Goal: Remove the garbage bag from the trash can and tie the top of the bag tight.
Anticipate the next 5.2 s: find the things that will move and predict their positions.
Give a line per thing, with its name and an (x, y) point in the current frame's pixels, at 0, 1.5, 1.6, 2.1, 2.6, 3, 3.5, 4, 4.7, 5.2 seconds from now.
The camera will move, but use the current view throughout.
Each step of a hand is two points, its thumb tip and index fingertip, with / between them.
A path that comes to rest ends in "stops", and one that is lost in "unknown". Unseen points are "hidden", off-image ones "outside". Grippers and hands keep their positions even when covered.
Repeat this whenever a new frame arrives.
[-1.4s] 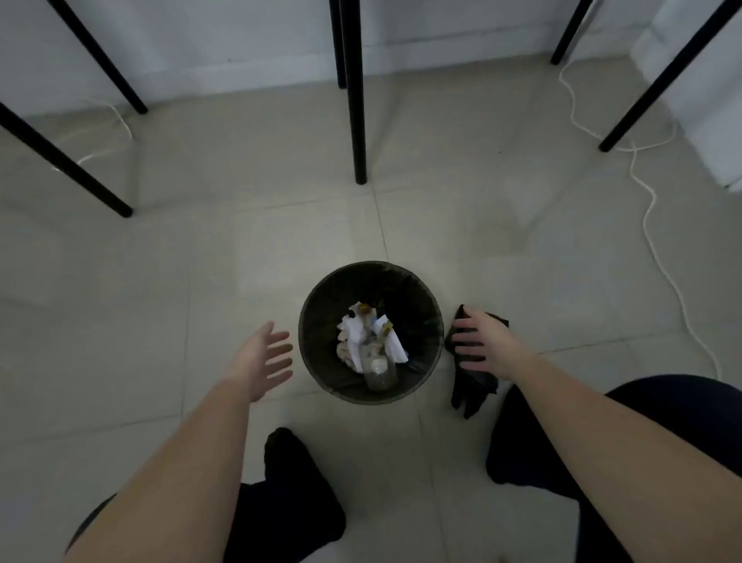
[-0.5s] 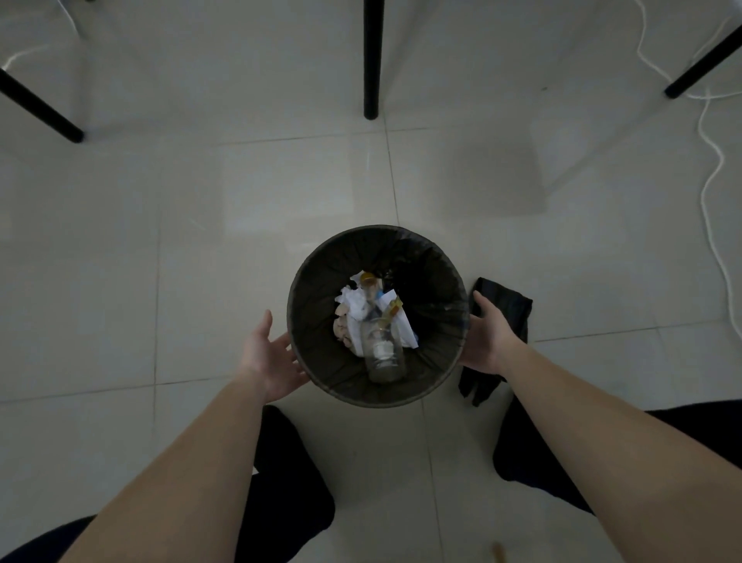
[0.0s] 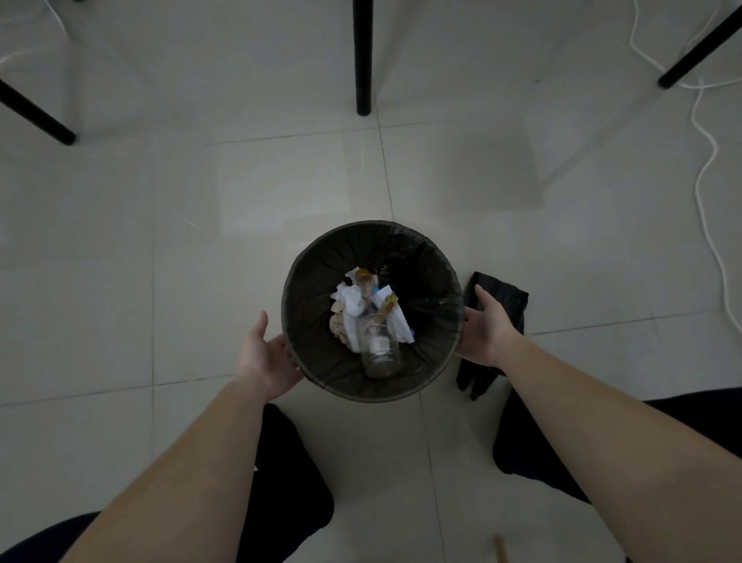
filled black garbage bag: (373, 312) (384, 316) (382, 319) (400, 360) (427, 401) (446, 354) (429, 394) (429, 401) (425, 372) (416, 394)
left hand: (265, 314)/(304, 334) (307, 288)/(303, 290) (308, 288)/(306, 289) (281, 273)/(291, 281) (296, 240)/(284, 267) (308, 191)/(316, 187) (297, 206)/(300, 83) (343, 217)/(360, 263) (321, 167)/(362, 217) (304, 182)/(344, 215)
right hand: (474, 287)/(445, 313) (469, 272)/(452, 261) (466, 273)/(450, 258) (503, 257)/(479, 242) (572, 255)/(569, 286) (585, 189)/(549, 177) (550, 191)/(508, 94) (510, 205)/(483, 240) (530, 164)/(495, 188) (502, 198)/(479, 199)

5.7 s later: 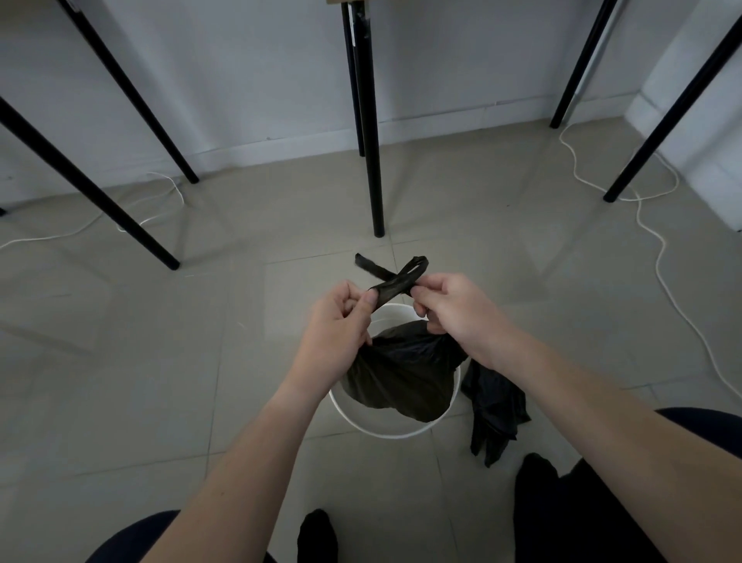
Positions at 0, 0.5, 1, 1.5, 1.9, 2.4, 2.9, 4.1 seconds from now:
filled black garbage bag: (402, 369) (403, 379) (391, 351) (390, 377) (388, 380) (390, 393) (384, 312) (394, 321)
left hand: (371, 292)/(366, 311) (388, 300)/(387, 322) (375, 290)/(363, 323) (337, 272)/(340, 286) (367, 290)/(392, 316) (360, 281)/(368, 289) (319, 274)/(316, 291) (360, 322)/(346, 328)
right hand: (412, 291)/(395, 294) (418, 268)/(395, 271) (442, 251)/(413, 244) (416, 264)/(396, 286) (409, 271)/(400, 257) (404, 274)/(389, 265) (454, 240)/(449, 248) (430, 302)/(428, 299)

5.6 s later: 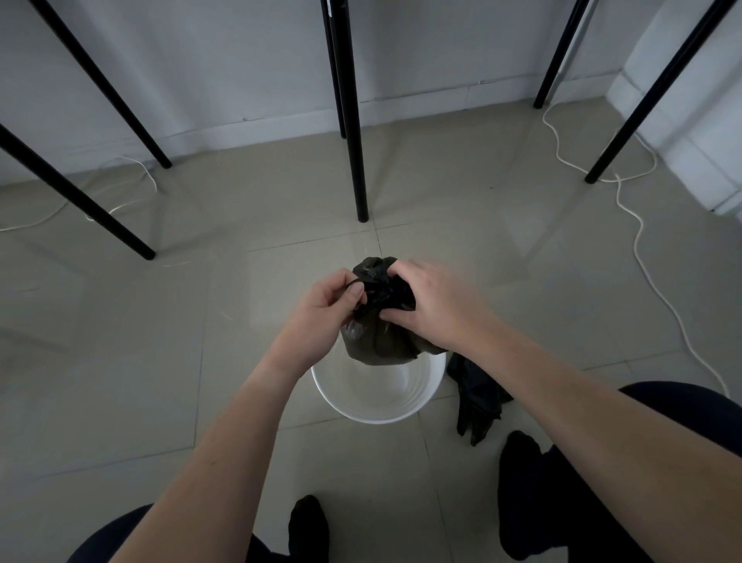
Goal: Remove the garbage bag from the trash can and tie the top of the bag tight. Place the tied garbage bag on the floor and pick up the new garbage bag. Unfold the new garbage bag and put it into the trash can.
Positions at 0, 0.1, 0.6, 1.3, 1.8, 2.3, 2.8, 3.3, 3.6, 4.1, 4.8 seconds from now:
filled black garbage bag: (381, 319) (381, 325) (439, 310) (534, 344) (493, 367) (499, 363) (498, 373) stops
empty black garbage bag: (478, 395) (478, 395) (478, 395) (478, 395) (478, 395) (478, 395) (478, 395) (455, 351) (453, 356) (462, 338) (397, 306)
white round trash can: (378, 369) (378, 369) (377, 365) (385, 355) (381, 353) (379, 352) (376, 349) (374, 350) (373, 350) stops
left hand: (359, 288)/(362, 305) (364, 288)/(367, 305) (326, 324)/(325, 326) (328, 397)/(333, 387) (324, 399)/(328, 384) (322, 397)/(324, 380) (321, 395)/(322, 375) (316, 392)/(319, 372) (315, 390)/(319, 371) (317, 391)/(317, 369) (346, 311)/(349, 322)
right hand: (380, 314)/(389, 283) (381, 313)/(386, 290) (451, 287)/(454, 285) (560, 329)/(564, 316) (517, 355)/(519, 341) (520, 352)/(536, 345) (448, 382)/(451, 378) (439, 392)/(466, 383) (445, 396)/(453, 398) (455, 353)/(456, 357) (419, 294)/(427, 300)

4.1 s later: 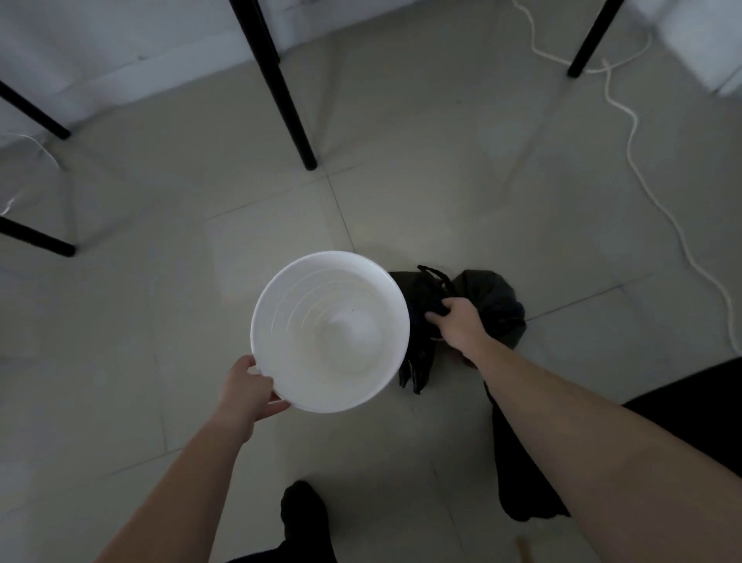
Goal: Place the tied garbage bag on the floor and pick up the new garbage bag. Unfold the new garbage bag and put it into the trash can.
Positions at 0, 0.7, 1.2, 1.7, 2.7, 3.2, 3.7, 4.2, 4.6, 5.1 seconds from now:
empty black garbage bag: (420, 319) hidden outside outside outside outside outside outside outside outside
white round trash can: (330, 332) (312, 354) stops
left hand: (269, 391)/(267, 363) (263, 306)/(276, 316) (200, 266)/(210, 259) (284, 329)/(284, 296) (209, 252)/(216, 238) (200, 271)/(205, 258) (162, 257)/(210, 280) (232, 277)/(158, 301) (211, 297)/(201, 295) (232, 298)/(222, 290)
right hand: (429, 315)/(430, 319) (342, 279)/(358, 282) (331, 378)/(319, 349) (317, 241)/(305, 227) (263, 234)/(276, 242) (290, 231)/(296, 228) (265, 245)/(237, 169) (296, 274)/(298, 260) (304, 298)/(344, 296) (318, 298)/(329, 314)

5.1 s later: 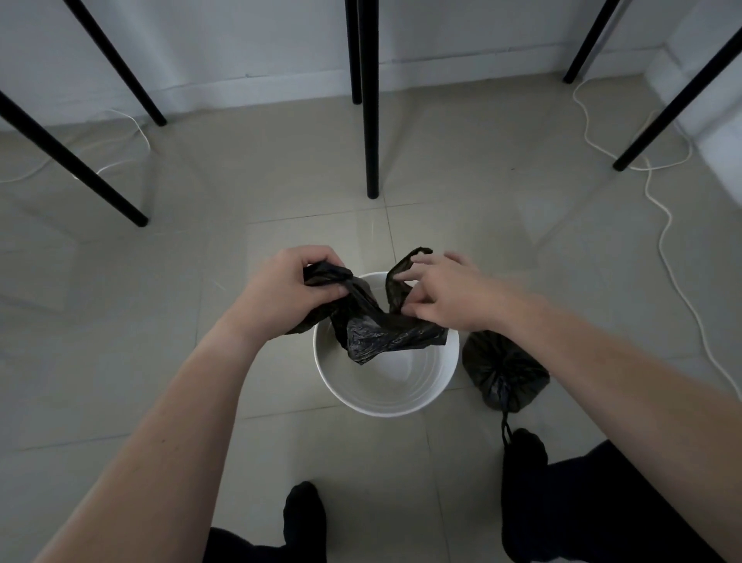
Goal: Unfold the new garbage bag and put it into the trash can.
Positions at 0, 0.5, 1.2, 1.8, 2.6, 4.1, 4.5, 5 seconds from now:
empty black garbage bag: (373, 319) (375, 314) (382, 306) (392, 309) (390, 353) (384, 314) (379, 319) (387, 353)
left hand: (345, 290)/(343, 282) (313, 288)/(321, 280) (342, 299)/(349, 282) (352, 350)/(333, 272) (319, 300)/(343, 300) (300, 319)/(325, 289) (373, 357)/(379, 350) (337, 431)/(353, 419)
right hand: (404, 307)/(408, 323) (421, 283)/(403, 286) (416, 272)/(399, 271) (465, 327)/(440, 255) (447, 305)/(417, 302) (463, 317)/(451, 309) (428, 350)/(416, 331) (448, 415)/(439, 406)

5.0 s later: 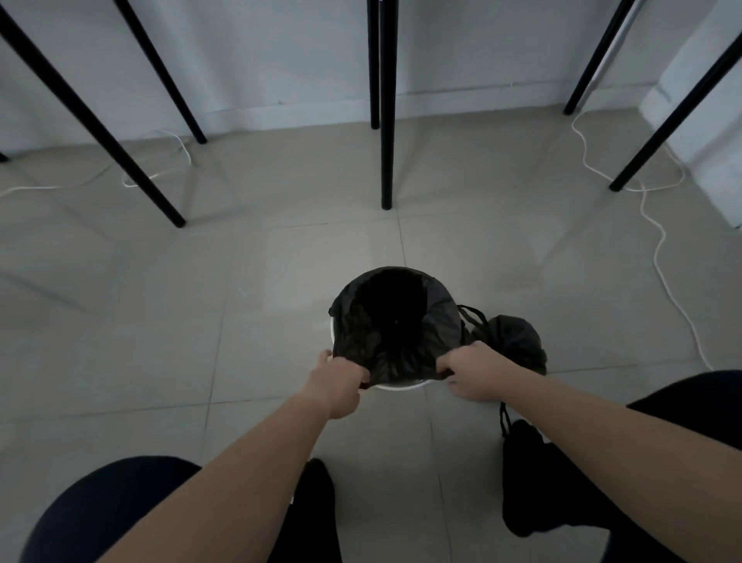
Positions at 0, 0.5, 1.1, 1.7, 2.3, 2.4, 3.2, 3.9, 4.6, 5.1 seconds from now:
empty black garbage bag: (395, 325) (397, 330) (395, 331) (395, 329) (393, 332) (393, 333) (398, 338) (396, 338) (391, 315) (384, 305)
white round trash can: (395, 329) (395, 329) (395, 329) (395, 329) (394, 333) (394, 333) (399, 338) (397, 338) (391, 316) (384, 305)
left hand: (350, 389)/(364, 383) (335, 400)/(359, 374) (317, 379)/(339, 368) (323, 323)/(333, 332) (319, 314)/(346, 338) (316, 320)/(340, 346) (332, 305)/(352, 330) (344, 305)/(355, 334) (344, 314)/(355, 330) (331, 303)/(341, 319)
right hand: (447, 379)/(440, 374) (452, 411)/(434, 378) (467, 392)/(443, 374) (470, 313)/(458, 323) (465, 305)/(446, 329) (466, 308)/(448, 332) (460, 298)/(438, 324) (458, 290)/(444, 318) (457, 298)/(446, 320) (441, 287)/(440, 293)

